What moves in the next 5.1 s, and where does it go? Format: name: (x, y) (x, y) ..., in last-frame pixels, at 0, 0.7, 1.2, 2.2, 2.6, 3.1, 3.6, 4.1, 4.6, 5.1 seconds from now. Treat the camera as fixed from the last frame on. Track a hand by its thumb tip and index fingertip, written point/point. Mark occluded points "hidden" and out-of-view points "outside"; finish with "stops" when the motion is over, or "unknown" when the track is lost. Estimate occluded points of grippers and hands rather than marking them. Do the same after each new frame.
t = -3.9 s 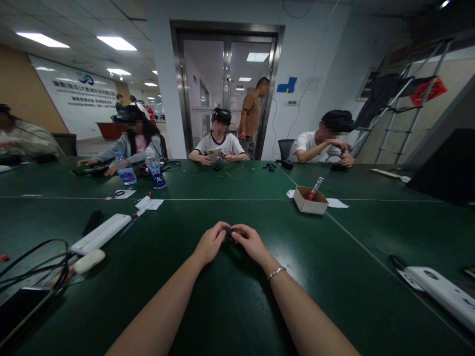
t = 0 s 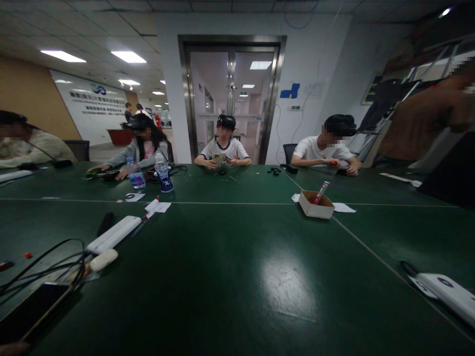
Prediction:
small black device with silver end: hidden (195, 234) (224, 222) (230, 219) (233, 219) stops

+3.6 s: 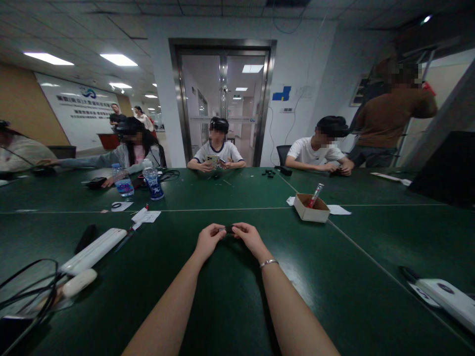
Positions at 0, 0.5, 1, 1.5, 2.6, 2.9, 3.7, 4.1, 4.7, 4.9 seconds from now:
left hand: (226, 232)/(225, 229) (227, 231)/(226, 231) (226, 232)/(226, 231) (226, 231)/(226, 231) (223, 227)/(223, 235) (220, 224)/(219, 238) (223, 228)/(221, 233) (221, 226)/(220, 239) stops

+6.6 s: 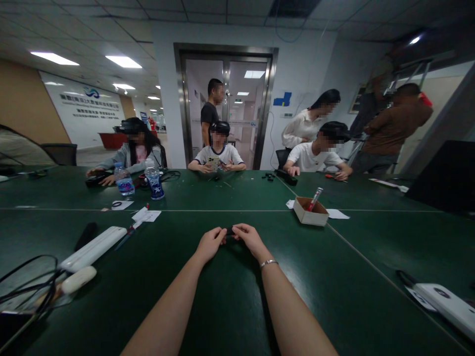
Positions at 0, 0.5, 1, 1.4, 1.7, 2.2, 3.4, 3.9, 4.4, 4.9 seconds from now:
left hand: (226, 229)/(225, 239) (226, 230)/(225, 234) (226, 231)/(226, 233) (224, 228)/(225, 231) stops

